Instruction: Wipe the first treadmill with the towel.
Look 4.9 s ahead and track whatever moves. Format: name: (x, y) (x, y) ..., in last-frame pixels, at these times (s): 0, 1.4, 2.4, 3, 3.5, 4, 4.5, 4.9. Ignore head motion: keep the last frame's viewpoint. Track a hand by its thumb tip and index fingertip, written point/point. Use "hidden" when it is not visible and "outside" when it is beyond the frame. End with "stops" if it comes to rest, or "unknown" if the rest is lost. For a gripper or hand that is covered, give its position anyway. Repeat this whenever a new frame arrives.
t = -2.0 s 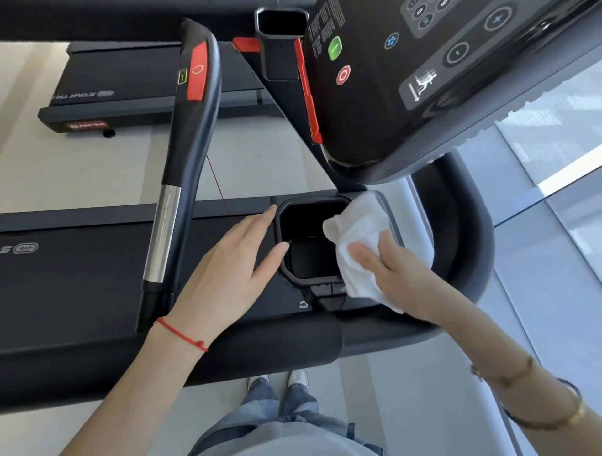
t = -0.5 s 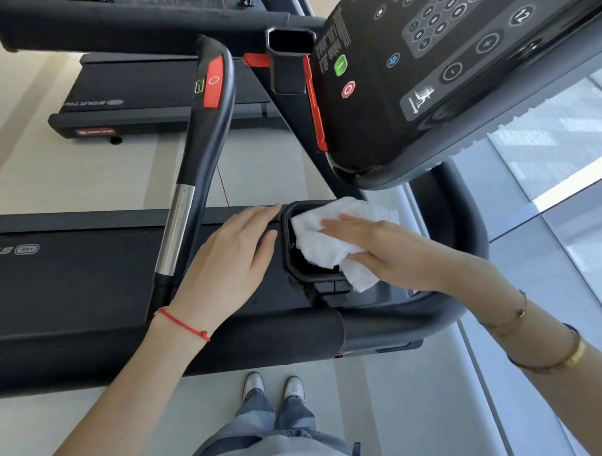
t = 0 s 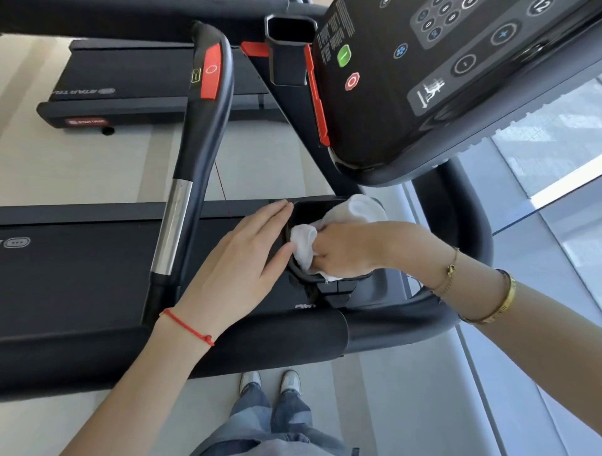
white towel: (336, 226) (342, 228) (289, 223) (287, 234) (292, 227) (335, 261) (359, 244) (361, 243)
left hand: (293, 243)/(292, 199) (292, 245)/(286, 192) (203, 234)/(189, 173) (193, 228)/(178, 167) (193, 228)/(175, 166) (265, 244)/(260, 193) (302, 263)/(277, 204) (304, 263)/(281, 206)
right hand: (316, 257)/(324, 262) (346, 247)/(362, 195) (297, 218)/(275, 189) (291, 242)/(266, 222) (287, 255)/(265, 235) (360, 289)/(336, 241) (358, 256)/(370, 222) (346, 250)/(361, 234)

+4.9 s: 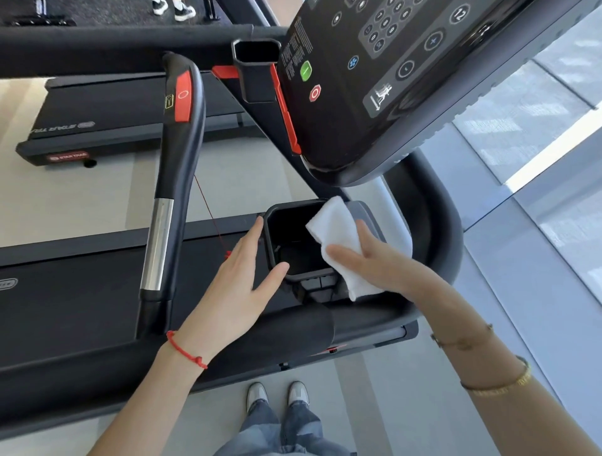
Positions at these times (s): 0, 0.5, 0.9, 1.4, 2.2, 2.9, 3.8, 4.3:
white towel: (340, 239) (341, 241) (326, 214) (305, 221) (351, 250) (345, 262) (326, 250) (299, 228)
left hand: (286, 262)/(260, 212) (290, 266)/(266, 207) (288, 268)/(265, 208) (286, 267)/(264, 209) (287, 267)/(265, 207) (284, 271)/(263, 210) (286, 269)/(262, 208) (271, 267)/(262, 226)
right hand: (327, 247)/(340, 231) (327, 247)/(338, 241) (311, 211)/(310, 200) (298, 214)/(287, 196) (341, 238)/(358, 254) (337, 276)/(343, 224) (307, 269)/(348, 208) (286, 209)/(276, 199)

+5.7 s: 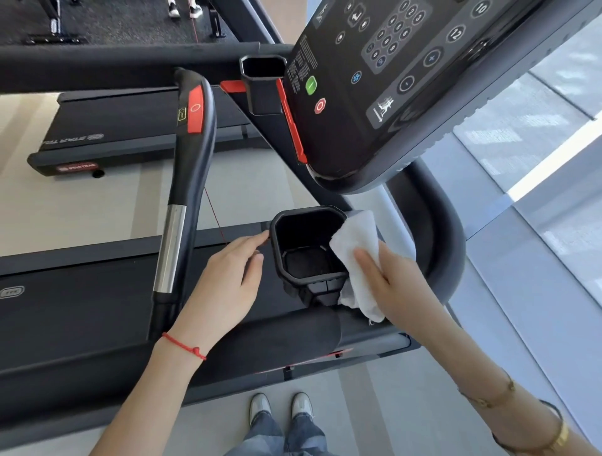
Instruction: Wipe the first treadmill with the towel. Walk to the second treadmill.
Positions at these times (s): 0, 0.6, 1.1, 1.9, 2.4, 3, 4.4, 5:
white towel: (358, 259) (313, 243) (320, 248) (321, 239) (311, 234) (340, 264) outside outside
left hand: (258, 252)/(267, 227) (252, 256)/(267, 229) (254, 252)/(267, 227) (254, 255)/(266, 228) (257, 256)/(267, 228) (247, 293)/(254, 255) outside unknown
right hand: (356, 250)/(362, 271) (283, 272)/(321, 286) (295, 280)/(334, 282) (311, 266)/(328, 263) (311, 255)/(337, 265) (334, 287)/(336, 264) outside outside

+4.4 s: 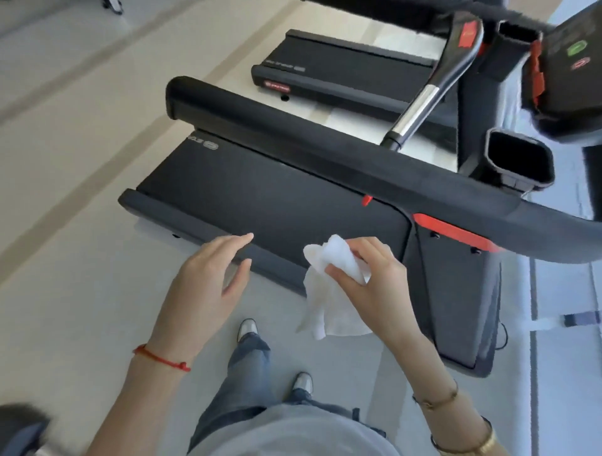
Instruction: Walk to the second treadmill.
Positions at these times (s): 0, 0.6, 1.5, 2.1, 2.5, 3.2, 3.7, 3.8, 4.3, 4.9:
white towel: (331, 287) (81, 214) outside outside outside outside outside outside outside outside
left hand: (245, 263)/(250, 239) outside outside outside outside outside outside outside outside outside
right hand: (330, 269)/(338, 253) (71, 217)/(69, 195) outside outside outside outside outside outside outside outside

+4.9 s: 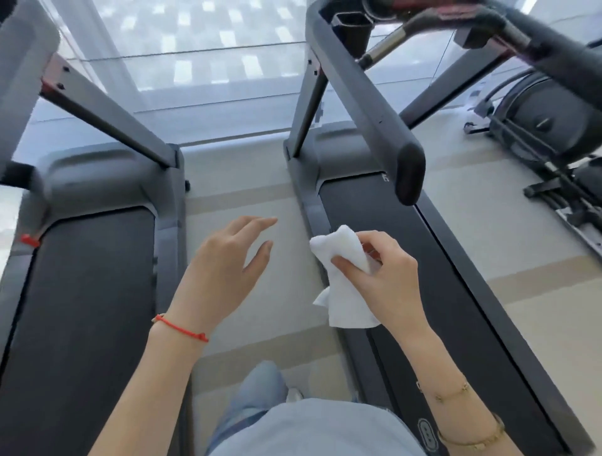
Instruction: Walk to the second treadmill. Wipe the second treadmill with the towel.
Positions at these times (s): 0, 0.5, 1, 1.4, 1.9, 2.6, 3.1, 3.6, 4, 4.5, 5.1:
white towel: (346, 277) (392, 105) (405, 76) (387, 120) (383, 137) (354, 90) (336, 59) (378, 115) (388, 125) (390, 129) (334, 56)
left hand: (267, 243)/(273, 219) (325, 91)/(339, 80) (355, 67)/(372, 59) (363, 81)/(378, 76) (353, 75)/(364, 72) (345, 51)/(350, 55) (337, 37)/(344, 48) (361, 67)/(370, 74) (368, 72)/(367, 85) (363, 66)/(370, 73) (312, 7)/(320, 5)
right hand: (334, 259)/(346, 244) (403, 75)/(422, 78) (409, 60)/(430, 54) (373, 112)/(384, 112) (388, 112)/(404, 139) (363, 72)/(375, 80) (345, 34)/(349, 56) (396, 94)/(391, 116) (407, 107)/(395, 128) (412, 111)/(398, 129) (340, 38)/(348, 49)

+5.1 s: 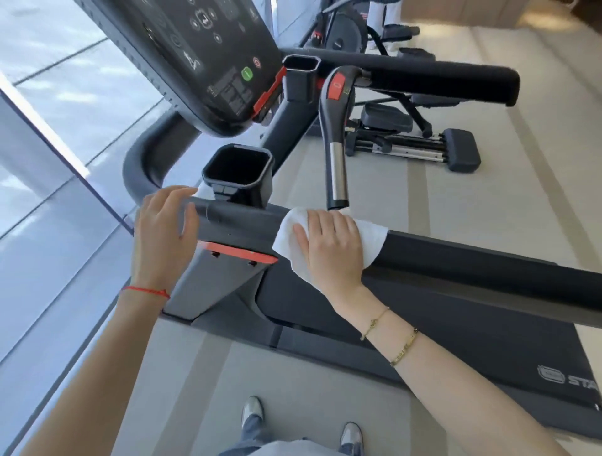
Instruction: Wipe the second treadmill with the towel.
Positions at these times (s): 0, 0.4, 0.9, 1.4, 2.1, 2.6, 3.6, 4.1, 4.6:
white towel: (315, 244) (232, 228) (249, 223) (324, 230) (439, 257) (515, 274) outside (499, 277) (443, 263)
left hand: (188, 206)/(194, 192) (188, 187)/(196, 194) (185, 189)/(185, 211) (234, 193)/(244, 189) (360, 221)/(353, 235) (418, 236)/(409, 247) (441, 245)/(438, 254) (445, 245)/(435, 255) (393, 229)/(390, 237)
right hand: (304, 219)/(318, 219) (217, 202)/(239, 206) (243, 196)/(254, 219) (309, 226)/(322, 213) (435, 222)/(453, 258) (518, 243)/(522, 277) outside (496, 241)/(518, 273) (419, 238)/(432, 253)

